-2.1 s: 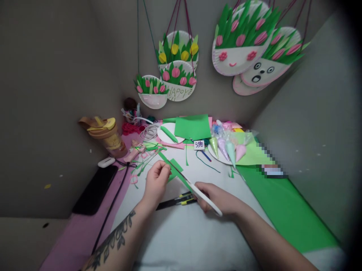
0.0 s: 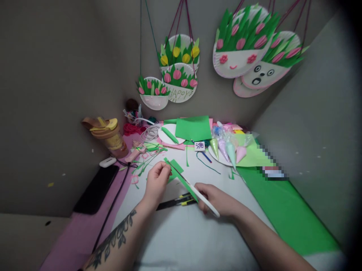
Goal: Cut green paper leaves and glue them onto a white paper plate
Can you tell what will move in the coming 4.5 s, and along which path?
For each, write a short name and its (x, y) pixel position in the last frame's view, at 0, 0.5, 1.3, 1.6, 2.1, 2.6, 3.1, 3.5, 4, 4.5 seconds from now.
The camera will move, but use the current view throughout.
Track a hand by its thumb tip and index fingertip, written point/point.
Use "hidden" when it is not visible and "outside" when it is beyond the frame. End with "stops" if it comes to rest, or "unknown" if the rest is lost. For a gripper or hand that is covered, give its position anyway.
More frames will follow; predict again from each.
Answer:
white-handled scissors: (193, 188) (195, 188) (196, 189) (197, 184) (196, 166) stops
narrow green paper leaf: (181, 180) (181, 185) (182, 190) (183, 190) (184, 179) (192, 179) (196, 186) (194, 180) (194, 177) (192, 176)
left hand: (169, 166)/(167, 174) (171, 168)/(169, 176) (172, 170)/(169, 177) (174, 170)/(171, 177) (173, 165)/(171, 173) (189, 175)/(188, 174) (194, 182)/(191, 189) (186, 171)/(179, 178) (188, 166)/(183, 172) (191, 172)/(182, 181)
right hand: (201, 208)/(199, 201) (203, 208)/(200, 200) (205, 207)/(202, 199) (203, 201)/(202, 196) (203, 176)/(200, 173) (189, 192)/(193, 199) (193, 190)/(199, 198) (197, 191)/(203, 199) (194, 185)/(200, 191) (194, 185)/(196, 191)

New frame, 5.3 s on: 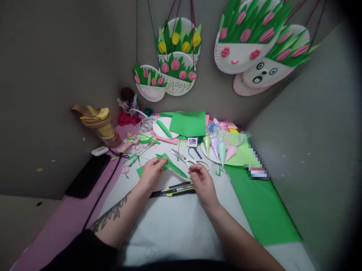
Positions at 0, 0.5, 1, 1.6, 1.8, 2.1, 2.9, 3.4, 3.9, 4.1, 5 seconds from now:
white-handled scissors: (188, 161) (188, 161) (188, 161) (188, 161) (188, 161) (188, 161) (188, 161) (188, 161) (188, 161) (188, 161) (196, 155)
narrow green paper leaf: (172, 166) (176, 174) (177, 168) (163, 161) (160, 159) (172, 145) (165, 128) stops
black and yellow utility knife: (179, 190) (179, 190) (179, 190) (179, 190) (179, 190) (179, 190) (179, 190) (170, 190) (202, 160) (202, 161) (215, 167)
left hand: (168, 158)/(162, 168) (172, 163)/(163, 170) (158, 152)/(156, 157) (163, 156)/(157, 164) (163, 157)/(156, 165) (142, 145)/(141, 152) (145, 148)/(146, 147) (146, 172)/(147, 174) (145, 161)/(147, 158) (148, 169)/(147, 163) (152, 170)/(150, 165)
right hand: (190, 173)/(190, 169) (181, 181)/(184, 186) (184, 176)/(187, 183) (180, 169)/(179, 167) (168, 167)/(170, 172) (172, 153)/(175, 158) (175, 162)/(174, 161) (178, 195)/(172, 186) (203, 167)/(206, 161) (202, 167)/(205, 160) (191, 173)/(187, 165)

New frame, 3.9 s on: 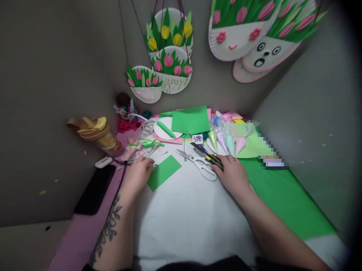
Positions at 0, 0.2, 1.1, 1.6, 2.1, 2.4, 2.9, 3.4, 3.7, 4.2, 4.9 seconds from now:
white-handled scissors: (197, 162) (197, 162) (203, 152) stops
small green paper rectangle: (164, 172) (165, 172) (166, 174) (180, 178) (180, 169) (178, 168) (177, 167) (178, 168) stops
black and yellow utility knife: (211, 157) (212, 158) (226, 163) stops
left hand: (152, 166)/(153, 163) (155, 175)/(154, 168) (160, 175)/(158, 170) (175, 172)/(176, 177) (180, 180)/(180, 178) (175, 178)/(175, 179) (175, 174)/(174, 177) (174, 173)/(173, 176) (174, 172)/(173, 175) (173, 173)/(173, 174) (179, 179)/(182, 177)
right hand: (213, 164)/(216, 157) (213, 164)/(214, 157) (202, 173)/(196, 165) (197, 175)/(190, 175) (194, 173)/(189, 171) (189, 174)/(187, 174) (188, 172)/(188, 175) (189, 171)/(189, 175) (189, 170)/(189, 174) (189, 170)/(189, 173) (193, 171)/(192, 169)

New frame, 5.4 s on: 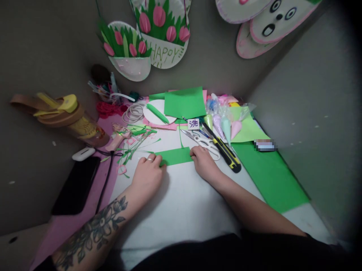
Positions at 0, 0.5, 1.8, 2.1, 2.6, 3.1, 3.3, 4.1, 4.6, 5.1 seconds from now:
left hand: (162, 169)/(163, 171) (148, 167)/(149, 169) (154, 171)/(154, 175) (162, 167)/(164, 166) (162, 166)/(165, 164) (163, 163)/(166, 164) (166, 167)/(166, 166) (163, 166)/(163, 169) (153, 166)/(155, 171) (153, 165)/(152, 168)
right hand: (196, 157)/(191, 157) (202, 152)/(196, 152) (189, 158)/(187, 154) (185, 157)/(181, 157) (180, 160)/(178, 161) (178, 161)/(176, 162) (177, 162)/(177, 164) (178, 161)/(178, 164) (187, 156)/(186, 158) (186, 156)/(186, 156)

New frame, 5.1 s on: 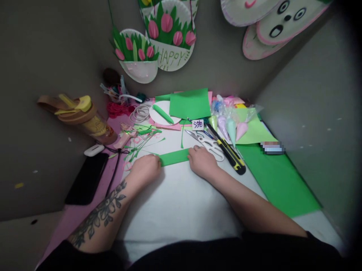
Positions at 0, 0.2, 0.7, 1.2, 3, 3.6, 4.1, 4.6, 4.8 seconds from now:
black and yellow utility knife: (227, 150) (227, 150) (227, 150) (227, 150) (227, 150) (224, 144) (209, 163) (213, 163) (214, 165)
left hand: (157, 163)/(156, 166) (156, 163)/(154, 165) (164, 167)/(173, 162) (164, 169)/(168, 164) unknown
right hand: (189, 156)/(189, 156) (191, 155)/(190, 154) (193, 154)/(189, 154) (188, 164)/(179, 159) (196, 166)/(188, 159) (221, 147)/(224, 137) (210, 165)/(203, 157) (216, 165)/(205, 160) (217, 166)/(205, 160)

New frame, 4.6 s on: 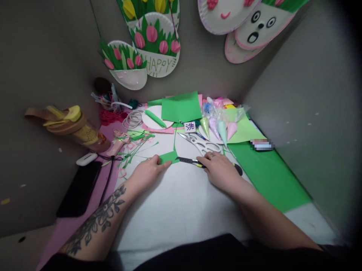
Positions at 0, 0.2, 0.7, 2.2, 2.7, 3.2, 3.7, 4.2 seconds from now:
black and yellow utility knife: (206, 164) (207, 166) (204, 166) (204, 162) (203, 164) (202, 169) (199, 168) (194, 168)
left hand: (158, 169)/(170, 163) (157, 168)/(170, 163) (159, 168)/(170, 163) (160, 171)/(170, 165) (160, 171)/(170, 166) (160, 170)/(164, 171) (162, 171)/(170, 169) (164, 172)/(170, 171)
right hand: (209, 166)/(198, 162) (210, 167)/(198, 162) (207, 168)/(195, 162) (208, 166)/(193, 159) (206, 168)/(192, 160) (204, 170)/(193, 164) (201, 169)/(190, 163) (193, 170)/(185, 160)

